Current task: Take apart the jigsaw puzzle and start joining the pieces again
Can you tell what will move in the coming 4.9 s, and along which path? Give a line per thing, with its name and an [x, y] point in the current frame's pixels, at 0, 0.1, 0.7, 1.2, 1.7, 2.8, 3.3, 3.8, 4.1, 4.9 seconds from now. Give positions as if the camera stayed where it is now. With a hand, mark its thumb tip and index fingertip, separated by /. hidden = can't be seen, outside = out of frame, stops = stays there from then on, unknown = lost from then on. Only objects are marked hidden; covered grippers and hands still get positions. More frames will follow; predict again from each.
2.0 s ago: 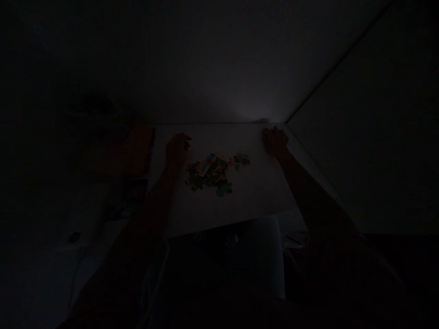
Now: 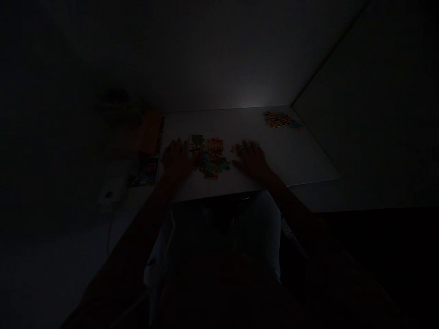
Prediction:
teal-green puzzle piece: hidden hidden hidden hidden hidden hidden hidden hidden [206, 150] [217, 154]
dark green corner puzzle piece: [197, 141] [197, 141] [197, 141] [197, 141] [189, 129] [186, 127] stops
yellow-orange puzzle piece: [215, 144] [215, 144] [215, 144] [222, 139] [226, 135] [231, 130] [232, 126] stops
red and orange puzzle piece: hidden hidden hidden [228, 130] [238, 125] stops
bright red-orange puzzle piece: hidden hidden hidden hidden hidden hidden [211, 151] [214, 148] [220, 140] [219, 141]
left hand: [197, 152]/[187, 142] [197, 150]/[188, 140] [194, 164]/[182, 153] [197, 157]/[190, 145] [196, 140]/[195, 133] [207, 162]/[205, 150] [207, 164]/[202, 151] [207, 165]/[211, 162] [209, 166]/[207, 151] [211, 184]/[211, 168]
right hand: [233, 161]/[235, 145] [231, 160]/[232, 145] [224, 145]/[223, 134] [220, 149]/[220, 137] [219, 152]/[217, 145] [231, 144]/[224, 142] [219, 151]/[215, 147] [218, 153]/[213, 149] [220, 148]/[220, 139] [229, 173]/[226, 163]

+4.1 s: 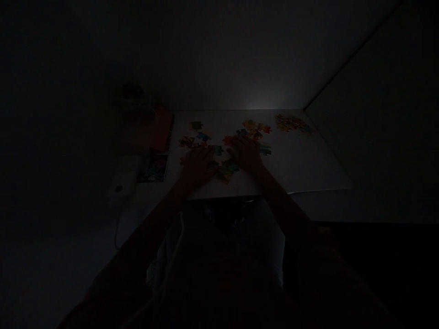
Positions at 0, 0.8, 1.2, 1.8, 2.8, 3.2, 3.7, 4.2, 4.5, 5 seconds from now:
green and orange puzzle piece: [224, 176] [222, 173] [221, 169] [223, 171] [223, 171] [223, 171] [226, 169] [230, 166] [241, 165] [239, 164]
green and teal edge puzzle piece: [230, 166] [236, 164] [240, 161] [240, 162] [240, 162] [237, 163] hidden hidden hidden [246, 158]
teal-green puzzle piece: [217, 150] [230, 155] stops
yellow-orange puzzle piece: [250, 125] [250, 125] [250, 125] [248, 123] [230, 117] stops
leafy green puzzle piece: hidden hidden hidden [205, 162] [212, 165] [212, 165] [212, 163] [213, 155] [214, 157] [215, 160]
left hand: [217, 166]/[216, 151] [219, 184]/[219, 168] [220, 184]/[216, 165] [214, 170]/[193, 155] [213, 171]/[200, 156] [214, 172]/[200, 156] [213, 162]/[205, 148] [212, 153]/[200, 140] [208, 156]/[201, 143] [211, 169]/[210, 157]
right hand: [229, 148]/[229, 139] [237, 175]/[234, 164] [237, 172]/[240, 159] [244, 136]/[254, 124] [234, 138]/[235, 128] [235, 169]/[230, 161] [237, 170]/[233, 164] [233, 171]/[230, 163] [235, 167]/[239, 155] [237, 168]/[239, 156]

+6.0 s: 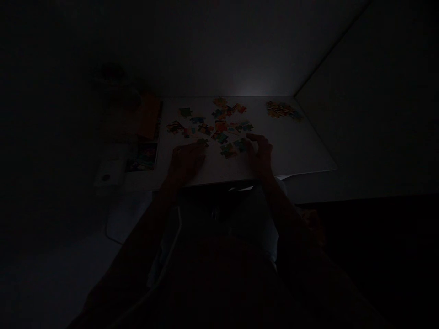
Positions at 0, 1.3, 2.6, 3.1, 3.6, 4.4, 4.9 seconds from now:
green and orange puzzle piece: [228, 151] [224, 164] [222, 164] [226, 166] [228, 165] [239, 161] [244, 163]
green and teal edge puzzle piece: [241, 145] [239, 148] [211, 165] [204, 167] stops
left hand: [202, 157]/[205, 147] [221, 179]/[225, 168] [206, 174]/[205, 159] [199, 177]/[196, 161] [200, 177]/[195, 161] [199, 175]/[193, 156] [198, 179]/[192, 154]
right hand: [245, 145]/[243, 137] [241, 151]/[245, 146] [213, 174]/[214, 154] [224, 174]/[226, 156] [225, 172]/[229, 159] [232, 172]/[241, 150] [238, 178]/[248, 151]

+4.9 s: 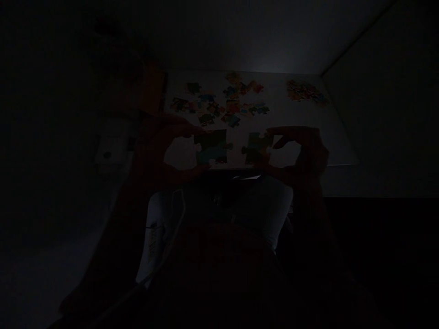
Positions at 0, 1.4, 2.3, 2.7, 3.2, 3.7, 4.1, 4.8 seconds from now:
green and orange puzzle piece: [258, 148] [244, 142] [233, 147] [233, 146] [233, 147] [231, 149] [230, 151] [226, 151]
green and teal edge puzzle piece: [212, 147] [207, 143] [206, 149] [202, 157] [199, 154] [212, 149] stops
left hand: [206, 162]/[201, 133] [204, 158]/[198, 131] [205, 156]/[210, 146] [203, 169]/[208, 162] [201, 162]/[194, 147] [209, 157]/[210, 144] stops
right hand: [251, 164]/[267, 133] [239, 156]/[249, 132] [229, 152]/[235, 136] [232, 149]/[237, 135] [230, 153]/[233, 138] [230, 155]/[235, 143] [228, 158]/[230, 145] [228, 162]/[222, 154]

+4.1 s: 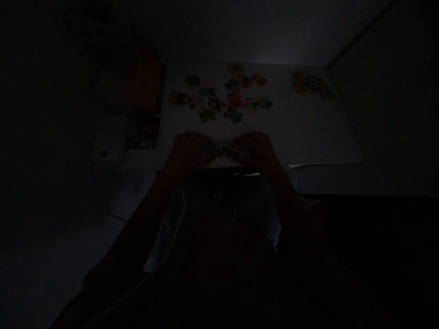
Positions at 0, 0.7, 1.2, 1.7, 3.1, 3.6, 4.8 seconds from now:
green and teal edge puzzle piece: [215, 148] [215, 148] [220, 140] [222, 142] [222, 142] [224, 143] [227, 144]
teal-green puzzle piece: [233, 115] [233, 115] [233, 115] [233, 115] [209, 134] [205, 137] [215, 144]
left hand: [212, 155]/[213, 142] [211, 156]/[212, 141] [211, 156]/[208, 136] [210, 157]/[213, 142] [200, 141]/[200, 126] [203, 144]/[202, 132] [213, 149]/[214, 138]
right hand: [229, 155]/[231, 142] [229, 160]/[223, 151] [235, 151]/[230, 144] [256, 112]/[262, 103] [210, 130]/[205, 118] [232, 152]/[226, 147] [230, 154]/[225, 146]

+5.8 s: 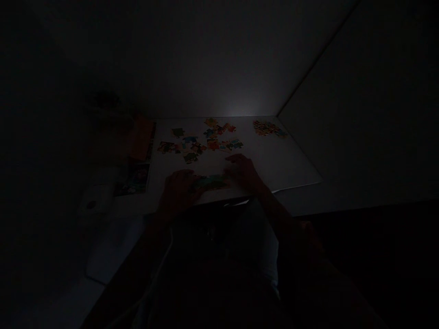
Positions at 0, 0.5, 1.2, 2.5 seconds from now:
green and pale blue puzzle piece: [235, 143] [238, 146] [248, 146] [252, 157]
right hand: [225, 168]/[224, 159] [236, 149]/[242, 143] [247, 149]/[247, 143] [251, 155]/[247, 152]

